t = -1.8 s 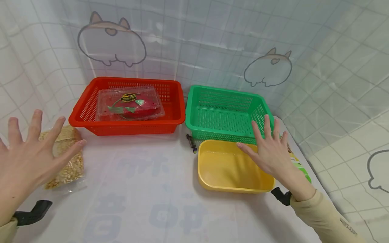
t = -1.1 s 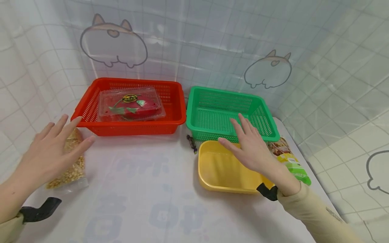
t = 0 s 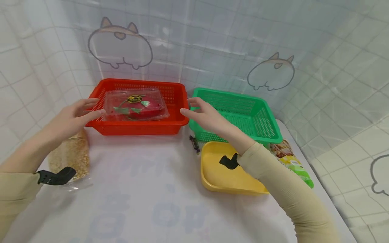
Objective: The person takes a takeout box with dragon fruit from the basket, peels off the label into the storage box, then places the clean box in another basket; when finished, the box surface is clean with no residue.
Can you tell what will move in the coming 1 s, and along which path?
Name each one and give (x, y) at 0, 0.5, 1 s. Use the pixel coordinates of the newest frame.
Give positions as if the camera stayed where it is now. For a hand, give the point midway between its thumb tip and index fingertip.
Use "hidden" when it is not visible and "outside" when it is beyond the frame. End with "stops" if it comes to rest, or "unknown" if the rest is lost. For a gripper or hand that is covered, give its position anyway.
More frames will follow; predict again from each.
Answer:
left hand: (92, 105) (98, 93) (103, 88)
right hand: (179, 105) (162, 99) (150, 93)

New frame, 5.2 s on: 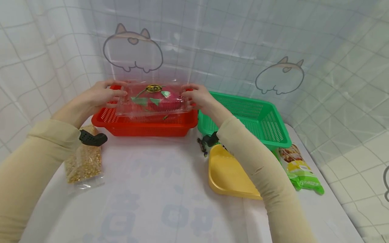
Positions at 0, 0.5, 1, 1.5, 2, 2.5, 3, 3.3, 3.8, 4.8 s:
clear plastic takeout box with dragon fruit: (152, 99) (153, 98) (152, 101) (149, 110) (148, 122) (150, 135) (151, 148) (153, 155) (154, 161) (156, 162)
black and yellow oval label: (154, 88) (154, 87) (152, 89) (149, 99) (148, 113) (150, 126) (152, 139) (153, 146) (154, 154) (157, 155)
left hand: (120, 87) (120, 84) (120, 89) (112, 101) (106, 115) (109, 129) (112, 141) (116, 148) (120, 153) (124, 154)
right hand: (175, 90) (177, 88) (177, 91) (177, 100) (178, 113) (180, 127) (179, 142) (178, 149) (175, 157) (178, 158)

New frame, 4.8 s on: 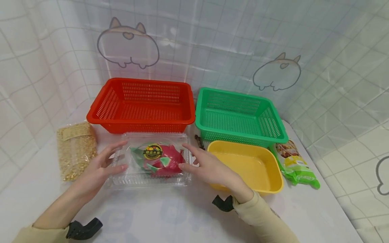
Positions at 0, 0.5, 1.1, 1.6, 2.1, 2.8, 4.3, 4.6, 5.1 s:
right hand: (175, 155) (166, 152) (148, 151) (147, 151) (147, 151) (147, 153) (152, 149) stops

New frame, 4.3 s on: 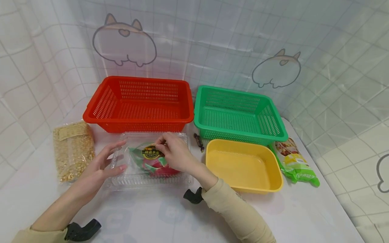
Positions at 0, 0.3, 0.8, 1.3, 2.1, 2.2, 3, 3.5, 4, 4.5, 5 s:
black and yellow oval label: (151, 153) (152, 152) (152, 152) (152, 152) (152, 151) (151, 150) (154, 147) (158, 150) (161, 150) (165, 149) (179, 143)
right hand: (149, 148) (149, 148) (147, 149) (147, 151) (146, 149) (146, 149) (150, 145) (153, 148) (155, 149) (156, 151) (170, 145)

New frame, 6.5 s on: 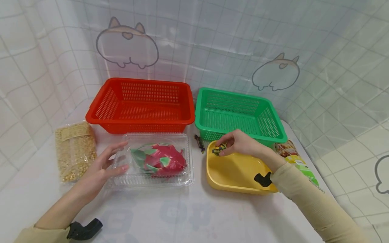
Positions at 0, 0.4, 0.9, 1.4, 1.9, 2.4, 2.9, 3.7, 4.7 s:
black and yellow oval label: (219, 149) (218, 155) (218, 158) (218, 158) (218, 159) stops
right hand: (212, 152) (211, 157) (211, 162) (210, 162) (210, 164) (209, 164) (214, 164) (219, 165) (212, 154)

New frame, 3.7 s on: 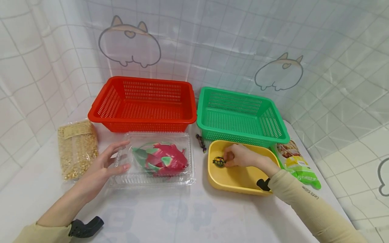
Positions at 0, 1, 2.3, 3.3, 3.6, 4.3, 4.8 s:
right hand: (220, 165) (214, 154) (177, 150) (175, 154) (175, 154) (176, 154) (179, 152)

